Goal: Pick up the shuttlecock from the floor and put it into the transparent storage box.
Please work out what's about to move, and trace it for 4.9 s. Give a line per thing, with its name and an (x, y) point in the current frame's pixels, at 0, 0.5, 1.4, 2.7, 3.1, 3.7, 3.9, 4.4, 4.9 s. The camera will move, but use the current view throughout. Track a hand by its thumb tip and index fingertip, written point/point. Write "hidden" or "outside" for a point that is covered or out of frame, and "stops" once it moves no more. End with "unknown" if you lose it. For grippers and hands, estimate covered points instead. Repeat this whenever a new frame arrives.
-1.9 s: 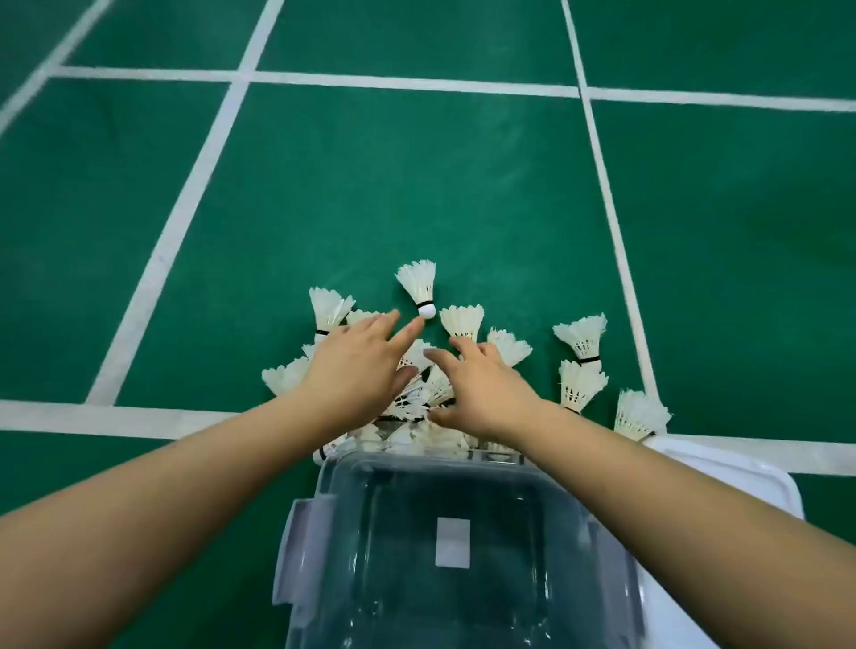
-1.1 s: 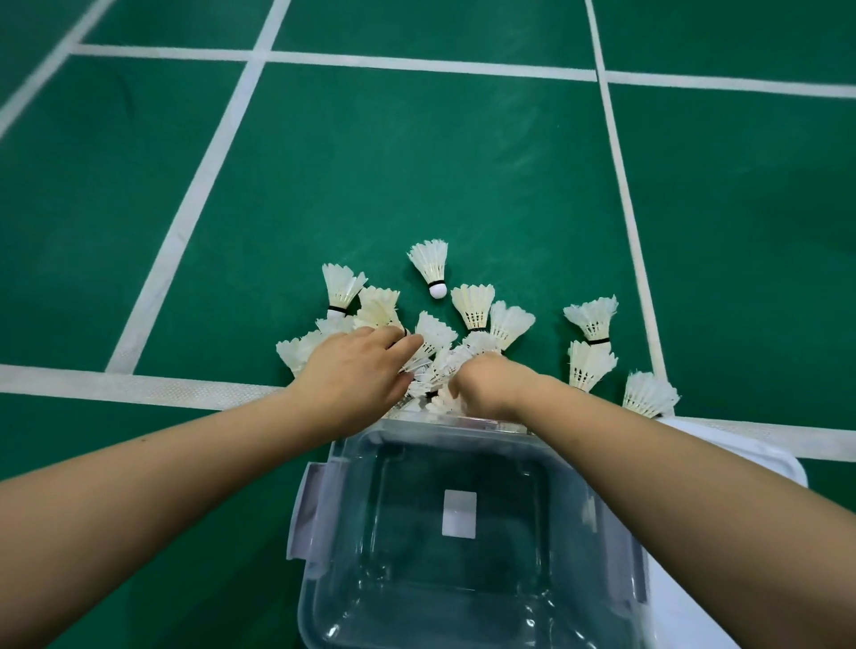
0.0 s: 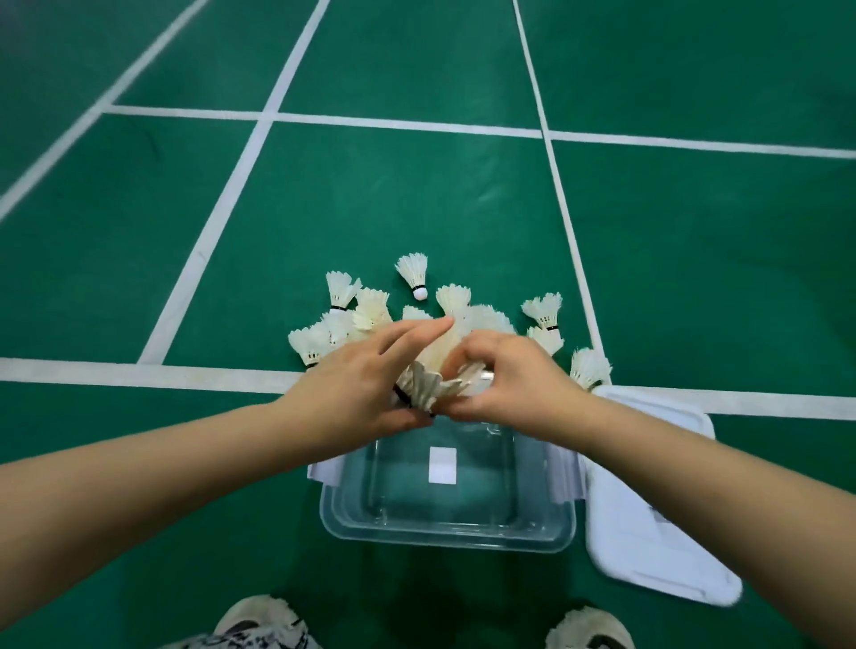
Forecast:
bunch of cream shuttlecocks: (441, 368) (438, 443) (420, 440) (417, 435) (429, 432) (465, 438) (460, 438) (444, 438) (433, 439)
left hand: (437, 418)/(458, 314) (420, 459)/(446, 397) (405, 443)/(426, 374) (380, 433)/(409, 390) (414, 441)/(435, 395) (454, 454)/(466, 402) (443, 460)/(453, 412) (439, 455)/(447, 407) (479, 416)/(491, 390)
right hand: (434, 407)/(438, 379) (432, 480)/(432, 449) (474, 429)/(476, 418) (431, 394)/(421, 412) (471, 382)/(453, 404) (485, 434)/(510, 406) (485, 433)/(507, 408) (443, 428)/(469, 413) (472, 416)/(479, 394)

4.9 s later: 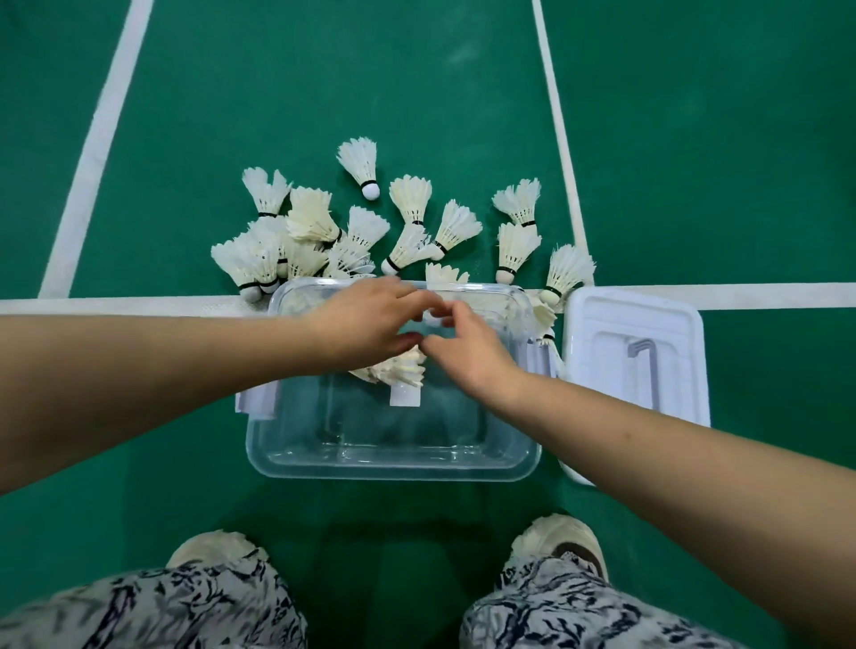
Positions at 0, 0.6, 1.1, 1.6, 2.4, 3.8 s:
cream feather shuttlecock: hidden (532, 306) (512, 291) (510, 286) (514, 283) (380, 308)
cream feather shuttlecock: hidden (535, 325) hidden hidden (542, 303) (485, 321)
frayed white shuttlecock: (554, 355) (554, 355) hidden hidden (563, 366) (500, 406)
left hand: (427, 331)/(443, 300) (501, 257)/(513, 209) (476, 275)/(488, 235) (458, 279)/(471, 239) (463, 283)/(483, 241) (380, 333)/(388, 272)
right hand: (420, 332)/(431, 306) (552, 316)/(566, 261) (518, 351)/(485, 293) (505, 334)/(490, 307) (566, 324)/(523, 272) (468, 360)/(479, 276)

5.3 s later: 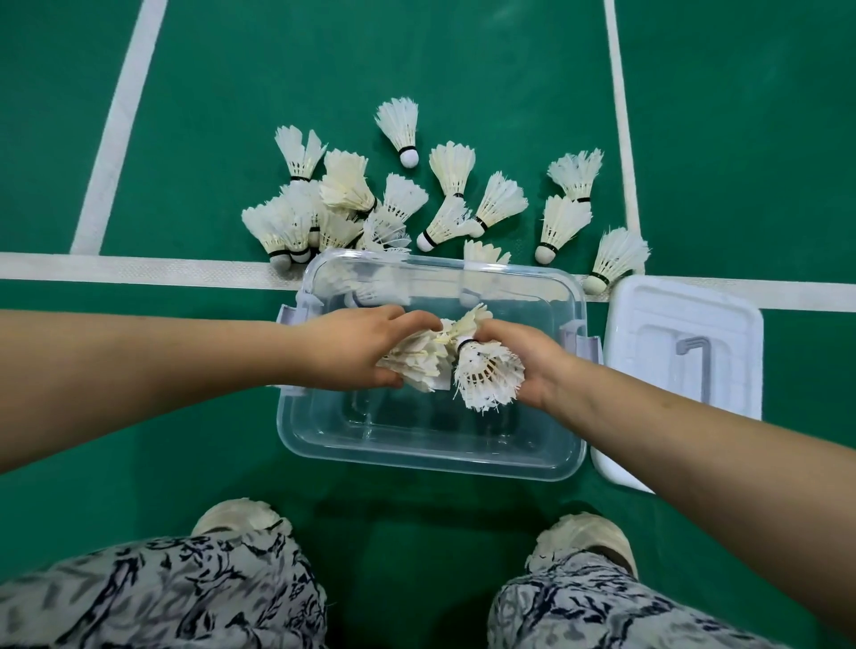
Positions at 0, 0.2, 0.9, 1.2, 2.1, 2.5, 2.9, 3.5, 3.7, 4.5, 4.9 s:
cream feather shuttlecock: (408, 357) (408, 358) (396, 349) (422, 391) (411, 388) (399, 393) (398, 378) (393, 405) (392, 410) (394, 406) (376, 402)
cream feather shuttlecock: (431, 361) (425, 362) (409, 354) (435, 399) (422, 395) (410, 400) (409, 385) (402, 410) (401, 415) (401, 411) (397, 406)
frayed white shuttlecock: (486, 371) (473, 370) (487, 404) (480, 352) (485, 342) (485, 341) (484, 340) (483, 338) (477, 336) (501, 343) (501, 343)
left hand: (411, 378)/(445, 316) (408, 375)/(446, 316) (400, 369)/(440, 299) (419, 404)/(467, 319) (409, 395)/(463, 307) (399, 397)/(450, 318) (396, 383)/(445, 304) (377, 407)/(419, 367) (372, 408)/(408, 376) (376, 412)/(418, 355) (442, 325)/(451, 309)
right hand: (471, 347)/(462, 343) (463, 347)/(451, 340) (451, 356)/(475, 297) (463, 344)/(453, 288) (502, 360)/(488, 313) (533, 370)/(523, 343) (511, 323)/(498, 306) (497, 344)/(471, 301) (470, 357)/(467, 301) (538, 275)/(527, 269) (536, 238)/(521, 230)

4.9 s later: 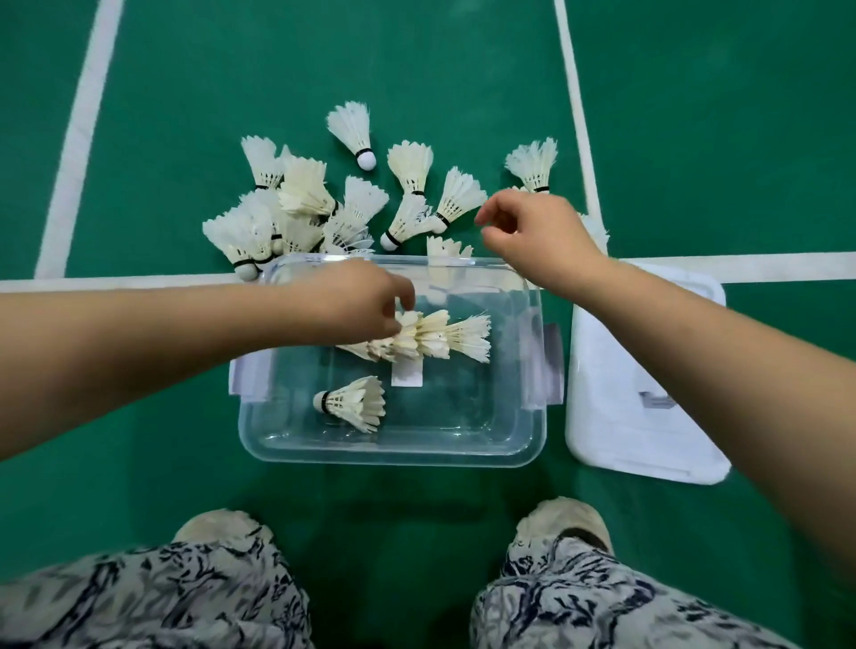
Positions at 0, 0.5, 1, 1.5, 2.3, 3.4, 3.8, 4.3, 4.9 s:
white feather shuttlecock: (408, 222) (408, 222) (380, 206) (406, 239) (408, 232) (408, 328) (404, 409) (396, 408) (395, 393)
white feather shuttlecock: (457, 197) (457, 197) (399, 199) (427, 203) (425, 188) (469, 285) (512, 275) (490, 296) (455, 326)
cream feather shuttlecock: (447, 258) (447, 258) (447, 258) (448, 256) (453, 245) (448, 392) (483, 363) (465, 380) (436, 404)
left hand: (403, 321)/(413, 304) (408, 247)/(412, 248) (405, 250)/(411, 250) (397, 261)/(408, 262) (384, 265)/(398, 266) (427, 356)/(424, 283) (399, 426)/(400, 385) (386, 416)/(395, 378) (396, 410)/(414, 398)
right hand: (489, 228)/(475, 221) (431, 254)/(435, 175) (414, 227)/(408, 234) (435, 246)/(433, 248) (441, 219)/(437, 222) (462, 345)/(463, 340) (499, 317)/(492, 301) (478, 336)/(468, 317) (445, 367)/(433, 343)

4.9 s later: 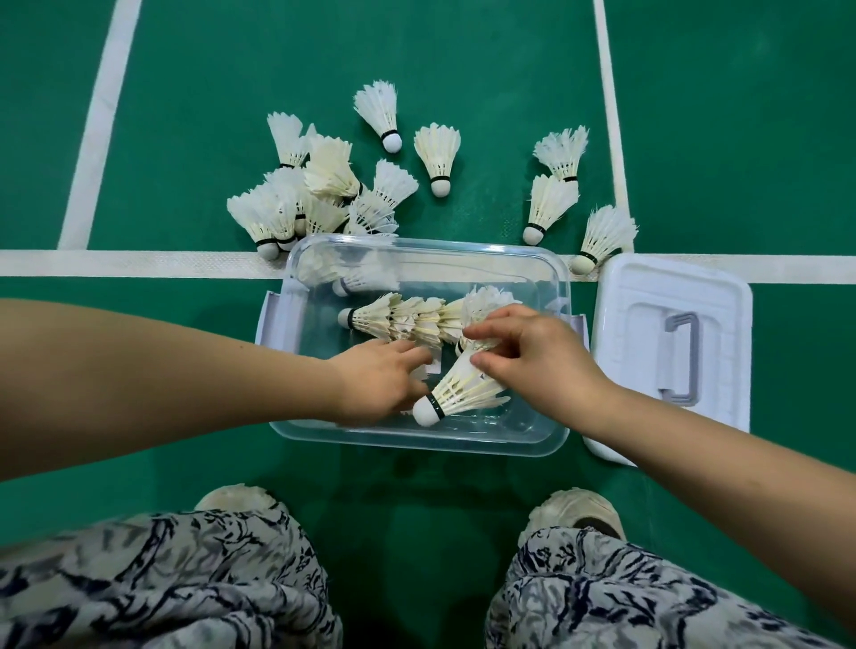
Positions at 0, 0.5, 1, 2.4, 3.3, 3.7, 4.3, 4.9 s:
white feather shuttlecock: (417, 376) (408, 392) stops
white feather shuttlecock: (486, 310) (480, 316) (483, 303) (429, 396) (427, 394) (431, 393) (428, 383) (428, 383)
cream feather shuttlecock: (461, 388) (462, 393) (461, 390) (489, 362) (459, 399) (457, 397) (469, 378) (469, 378)
white feather shuttlecock: (605, 237) (605, 237) (605, 237) (605, 237) (605, 237) (605, 237) (605, 237) (569, 226)
left hand: (415, 394)/(432, 383) (438, 369)/(443, 340) (469, 342)/(494, 280) (429, 417)/(455, 352) (405, 406)/(434, 357) (422, 388)/(451, 367) (476, 275)/(503, 270) (465, 283)/(491, 275)
right hand: (469, 353)/(458, 328) (472, 357)/(456, 329) (471, 359)/(448, 332) (506, 338)/(477, 320) (483, 398)/(448, 383) (466, 388)/(458, 371) (565, 218)/(618, 171) (512, 191)/(564, 111)

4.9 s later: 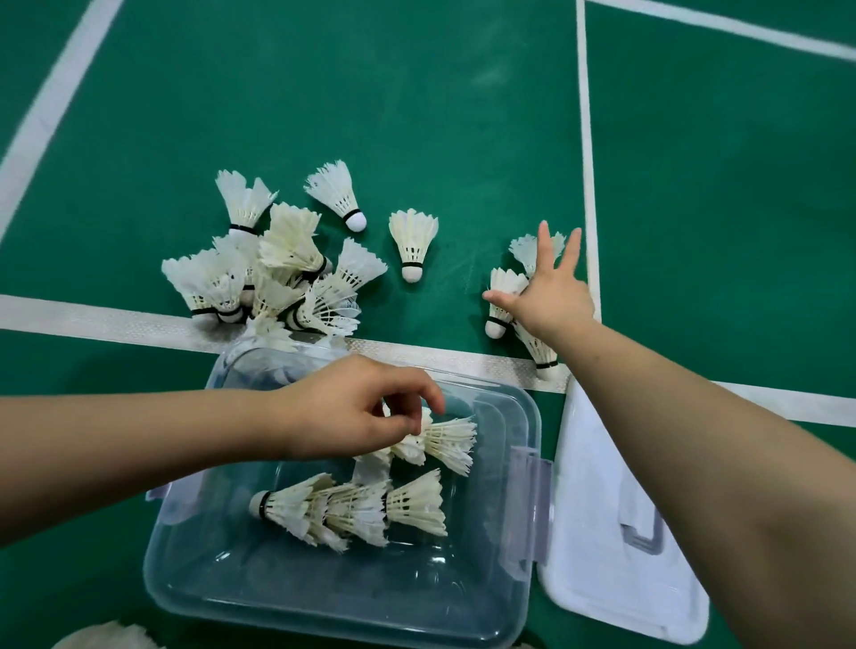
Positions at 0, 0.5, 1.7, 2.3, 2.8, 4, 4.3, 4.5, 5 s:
ivory feather shuttlecock: (504, 300) (499, 309) (480, 358) (482, 318) (478, 356) (467, 492) (464, 484) (461, 483) (438, 526)
ragged white shuttlecock: (536, 253) (528, 267) (507, 323) (529, 279) (558, 290) (543, 343) (539, 366) (540, 368) (531, 374)
white feather shuttlecock: (539, 348) (531, 363) hidden (531, 365) (571, 490) (618, 577) (609, 585) (610, 586) (597, 596)
left hand: (419, 420)/(449, 416) (404, 415)/(436, 411) (396, 450)/(432, 435) (397, 444)/(431, 437) (464, 439)/(463, 347) (438, 522)/(458, 488) (444, 510)/(464, 478) (441, 509)/(454, 484) (436, 571)/(454, 507)
right hand: (484, 292)/(544, 221) (479, 315)/(513, 265) (490, 379)/(504, 364) (495, 337)/(521, 335) (493, 400)/(539, 388) (515, 434)/(535, 397) (515, 455)/(542, 412) (518, 463)/(543, 416) (506, 472)/(533, 428)

